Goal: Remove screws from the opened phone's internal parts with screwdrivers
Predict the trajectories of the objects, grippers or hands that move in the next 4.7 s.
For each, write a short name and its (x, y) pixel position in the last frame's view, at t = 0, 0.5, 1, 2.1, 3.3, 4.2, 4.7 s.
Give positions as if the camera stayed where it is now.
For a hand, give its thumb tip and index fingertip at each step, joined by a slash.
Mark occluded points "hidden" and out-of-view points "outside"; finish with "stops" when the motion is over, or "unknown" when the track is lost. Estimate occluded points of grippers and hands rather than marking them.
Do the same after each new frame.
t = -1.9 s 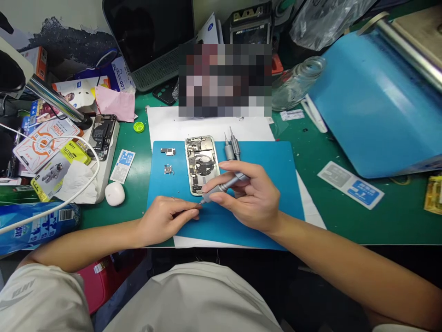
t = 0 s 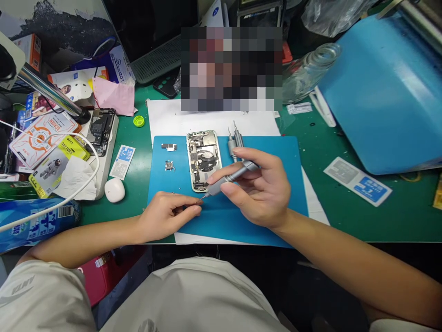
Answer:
light gray precision screwdriver: (229, 178) (223, 180) (215, 183) (206, 185) (203, 186) stops
left hand: (201, 208)/(205, 205) (202, 222)/(198, 194) (201, 221)/(198, 192) stops
right hand: (223, 186)/(233, 153) (214, 187)/(231, 164) (207, 189)/(214, 170) (209, 190)/(199, 175) (205, 190)/(196, 177) (205, 191)/(193, 178) (203, 191)/(193, 179)

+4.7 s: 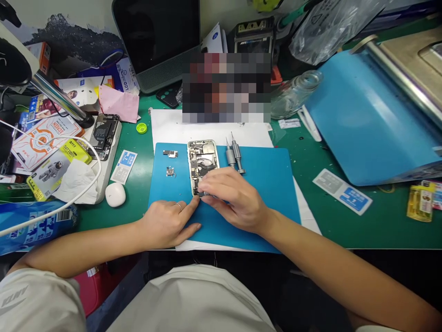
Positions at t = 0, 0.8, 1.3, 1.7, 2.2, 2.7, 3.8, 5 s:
light gray precision screwdriver: (205, 193) (209, 190) (209, 189) (208, 191) (218, 187) (248, 158) (225, 163) (227, 160)
dark gray precision screwdriver: (230, 155) (230, 155) (230, 155) (230, 155) (230, 155) (230, 155) hidden (246, 162)
right hand: (205, 197)/(198, 184) (208, 190)/(197, 179) (205, 193)/(200, 176) (206, 193)/(196, 182) (211, 189)/(214, 172) (238, 158)/(235, 150) (230, 169)/(214, 169) (250, 169)/(242, 166)

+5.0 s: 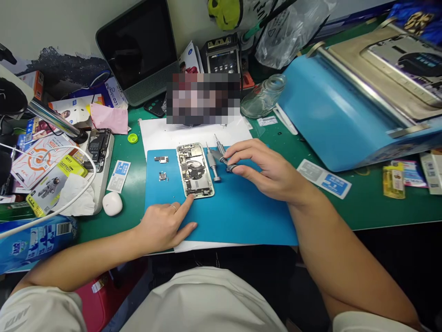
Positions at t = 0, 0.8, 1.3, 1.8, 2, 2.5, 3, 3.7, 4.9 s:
dark gray precision screwdriver: (229, 162) (245, 162) (239, 180) (242, 170) (258, 161) (235, 148) (227, 153) (238, 145) (242, 146)
silver precision screwdriver: (221, 149) (221, 149) (221, 149) (221, 149) (221, 149) (221, 149) (221, 155) (222, 162) (222, 162)
right hand: (234, 168)/(227, 167) (256, 154)/(235, 163) (241, 169)/(228, 185) (243, 176)/(226, 176) (263, 159)/(246, 154) (228, 162)/(228, 163) (220, 176)/(228, 175) (248, 158)/(245, 159) (231, 151)/(239, 131)

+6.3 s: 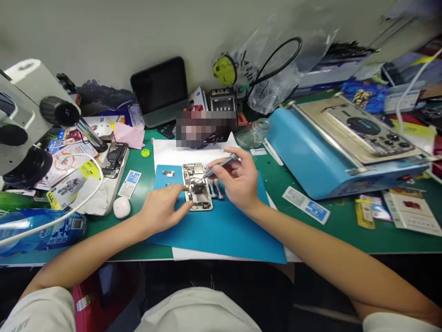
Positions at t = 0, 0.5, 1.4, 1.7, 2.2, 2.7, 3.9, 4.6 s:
dark gray precision screwdriver: (220, 166) (226, 178) (221, 179) (219, 180) stops
left hand: (192, 204)/(187, 194) (198, 200)/(193, 190) (197, 199)/(195, 194) (196, 198)/(195, 196) (198, 198)/(197, 197) (197, 198)/(196, 199) stops
right hand: (215, 169)/(224, 153) (220, 182)/(230, 165) (215, 184)/(224, 167) (213, 185)/(223, 168) stops

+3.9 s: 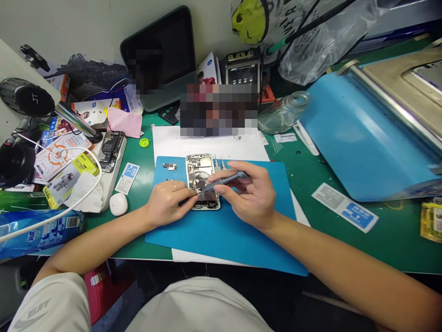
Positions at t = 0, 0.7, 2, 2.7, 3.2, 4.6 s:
dark gray precision screwdriver: (223, 181) (222, 180) (221, 178) (222, 178) (221, 178) (215, 196)
left hand: (197, 196)/(195, 197) (198, 195)/(196, 197) (198, 195)/(196, 196) (198, 194)/(196, 194) (199, 194)/(195, 194) (210, 237)/(199, 207)
right hand: (214, 188)/(227, 167) (214, 187)/(227, 166) (215, 185)/(226, 161) (215, 184)/(228, 160) (215, 184)/(228, 161) (211, 200)/(216, 190)

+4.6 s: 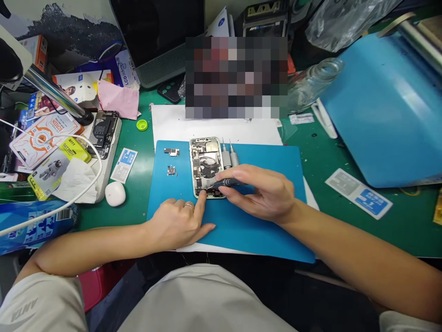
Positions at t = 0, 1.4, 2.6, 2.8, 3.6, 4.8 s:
dark gray precision screwdriver: (225, 183) (218, 186) stops
right hand: (218, 188)/(230, 176) (220, 192)/(214, 181) (214, 192)/(217, 178) (217, 191)/(215, 181) stops

